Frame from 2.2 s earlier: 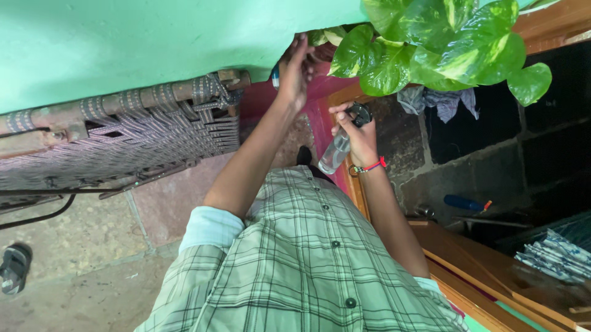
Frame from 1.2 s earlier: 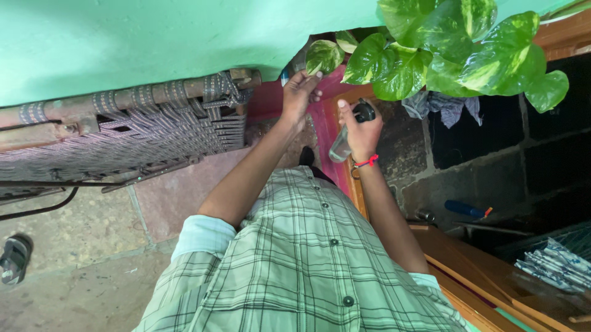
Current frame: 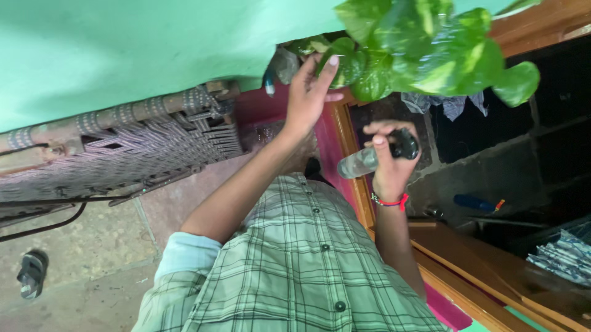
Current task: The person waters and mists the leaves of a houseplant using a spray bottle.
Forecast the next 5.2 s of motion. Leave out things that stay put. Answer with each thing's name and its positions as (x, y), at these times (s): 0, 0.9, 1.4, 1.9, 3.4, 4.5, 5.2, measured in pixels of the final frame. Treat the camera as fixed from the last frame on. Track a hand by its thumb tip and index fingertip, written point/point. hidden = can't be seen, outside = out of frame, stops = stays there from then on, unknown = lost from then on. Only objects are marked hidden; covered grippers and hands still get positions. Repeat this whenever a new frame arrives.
clear spray bottle with black trigger: (375, 157) (418, 143) (421, 138) (422, 128) (368, 164) (392, 168) (480, 164)
variegated pothos houseplant: (411, 53) (417, 42) (437, 45) (437, 45) (437, 45) (437, 45) (486, 14)
left hand: (331, 61)/(335, 55) (343, 78)/(344, 66) (398, 139)/(386, 109) (403, 162)/(394, 130) (353, 194)/(340, 160) (374, 186)/(359, 162) (453, 54)/(447, 34)
right hand: (379, 133)/(384, 133) (447, 118)/(425, 112) (469, 108)/(439, 101) (461, 123)/(435, 74) (392, 170)/(381, 144) (377, 182)/(391, 132) (477, 178)/(465, 127)

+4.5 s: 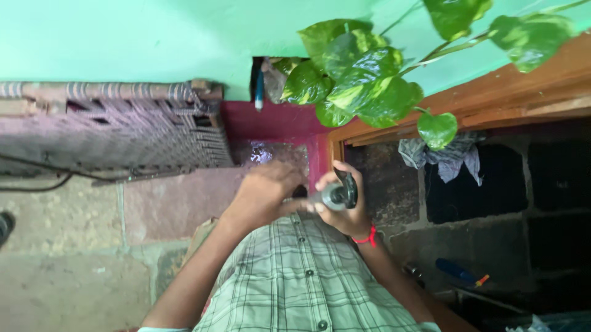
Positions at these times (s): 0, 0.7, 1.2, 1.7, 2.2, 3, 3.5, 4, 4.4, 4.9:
clear spray bottle with black trigger: (334, 196) (396, 201) (400, 194) (453, 199) (426, 203) (422, 198) (464, 188) (442, 192) (422, 172) (423, 180)
variegated pothos houseplant: (365, 78) (400, 62) (392, 60) (402, 58) (379, 61) (375, 60) (461, 48) (440, 56) (418, 58) (413, 58)
left hand: (311, 206)/(301, 180) (366, 88)/(369, 73) (344, 90)/(357, 98) (382, 152)/(393, 137) (393, 139)/(394, 118) (378, 143)/(379, 121) (398, 113)/(444, 76) (424, 42)/(443, 6) (409, 40)/(389, 55) (404, 44)/(389, 56)
right hand: (318, 205)/(340, 161) (389, 212)/(390, 164) (386, 193)/(385, 170) (454, 209)/(459, 171) (418, 208)/(417, 178) (409, 204)/(405, 182) (462, 197)/(457, 162) (429, 201)/(429, 166) (417, 166)/(414, 143) (414, 177)/(416, 155)

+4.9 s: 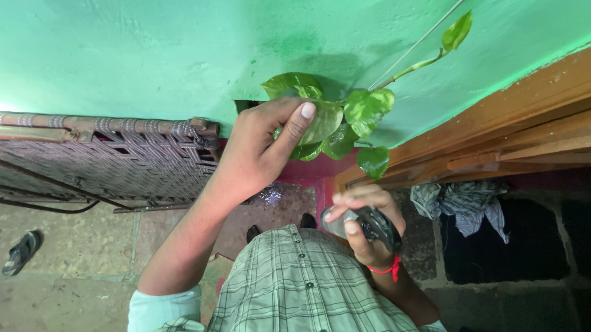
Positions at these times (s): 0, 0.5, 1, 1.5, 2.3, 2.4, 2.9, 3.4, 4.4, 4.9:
clear spray bottle with black trigger: (358, 224) (359, 225) (351, 221) (350, 218) (340, 215) (338, 214) (341, 216) (344, 213) (338, 212) (337, 214)
variegated pothos houseplant: (334, 118) (336, 119) (334, 117) (333, 113) (325, 110) (323, 109) (326, 106) stops
left hand: (309, 110)/(310, 116) (313, 114)/(322, 107) (311, 115)/(318, 103) (308, 179)/(302, 168) (296, 162)/(306, 162) (299, 165)/(310, 163) (303, 179)/(301, 172) (303, 153)/(299, 144) (296, 163)/(294, 147) (291, 158)/(301, 151)
right hand: (349, 221)/(354, 200) (350, 223)/(356, 201) (343, 208)/(346, 199) (343, 210)/(348, 196) (331, 206)/(331, 196) (329, 204)/(329, 199) (331, 209)/(334, 193) (336, 202)/(339, 184) (329, 199)/(330, 190) (327, 196)/(329, 192)

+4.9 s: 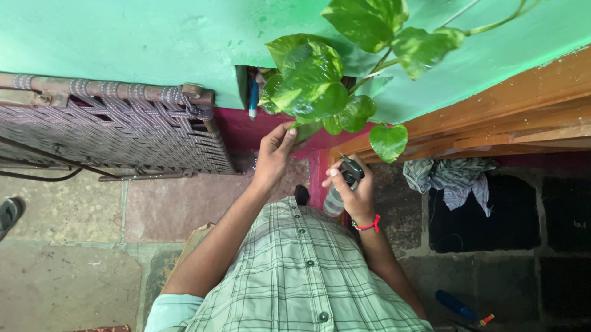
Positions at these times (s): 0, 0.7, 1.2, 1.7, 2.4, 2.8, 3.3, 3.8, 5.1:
clear spray bottle with black trigger: (341, 188) (346, 190) (349, 191) (329, 180) (328, 181) (330, 185) (369, 189) (360, 171) (331, 128)
variegated pothos houseplant: (339, 76) (343, 83) (343, 83) (344, 80) (347, 80) (345, 80) (329, 82) (258, 86) (207, 98)
left hand: (295, 130)/(304, 123) (284, 136)/(275, 119) (277, 114)/(278, 92) (270, 110)/(283, 111) (270, 111)/(287, 111) (269, 111)/(284, 113) (330, 141)/(307, 111) (303, 122)/(283, 96) (251, 164)/(250, 153)
right hand: (332, 170)/(334, 166) (340, 172)/(343, 164) (340, 176)/(344, 166) (315, 168)/(319, 161) (313, 169)/(318, 165) (317, 172)/(322, 167) (361, 170)/(366, 158) (348, 168)/(350, 154) (320, 124)/(325, 119)

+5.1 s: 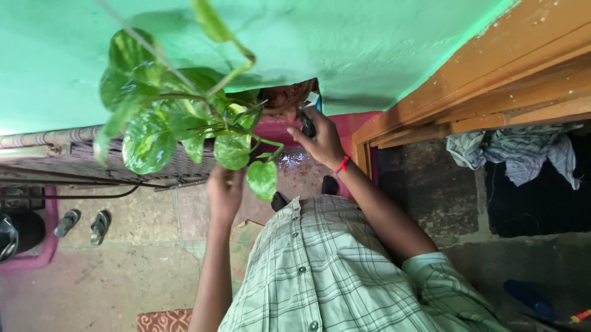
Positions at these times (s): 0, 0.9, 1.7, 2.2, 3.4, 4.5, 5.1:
clear spray bottle with black trigger: (306, 129) (296, 141) (284, 123) (284, 123) (385, 160) (354, 147) (367, 194)
variegated pothos houseplant: (185, 120) (172, 117) (172, 121) (174, 123) (187, 66) (190, 73) (219, 75)
left hand: (240, 174)/(239, 162) (241, 135)/(229, 120) (240, 133)/(230, 120) (239, 134)/(229, 122) (247, 123)/(207, 96) (274, 32)/(257, 31) (221, 102)/(162, 27)
right hand: (292, 128)/(298, 120) (296, 109)/(287, 110) (267, 123)/(277, 115) (268, 127)/(276, 114) (379, 172)/(396, 125) (333, 136)/(346, 117) (360, 199)/(374, 164)

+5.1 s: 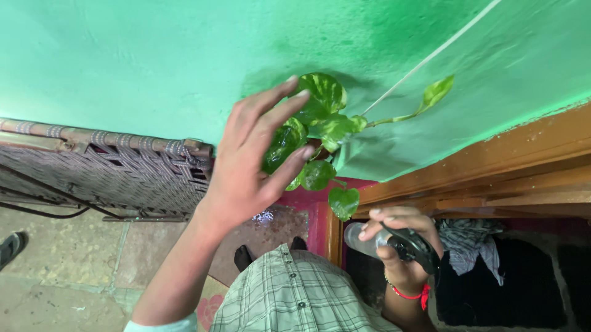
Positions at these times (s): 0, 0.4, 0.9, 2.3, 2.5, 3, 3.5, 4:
clear spray bottle with black trigger: (385, 243) (367, 263) (339, 263) (338, 264) (343, 260) (327, 253) (341, 260) (347, 260)
variegated pothos houseplant: (319, 134) (325, 155) (318, 160) (322, 153) (320, 152) (324, 151) stops
left hand: (304, 151)/(302, 98) (311, 141)/(319, 122) (303, 137)/(311, 132) (269, 173)/(292, 177) (266, 175)/(293, 177) (262, 177)/(294, 184) (260, 173)/(294, 184) (262, 170)/(298, 181)
right hand: (382, 246)/(390, 220) (360, 265)/(372, 241) (334, 257)/(350, 239) (327, 254)/(337, 247) (332, 258)/(343, 241) (309, 243)/(321, 236) (324, 257)/(335, 243) (329, 256)/(345, 243)

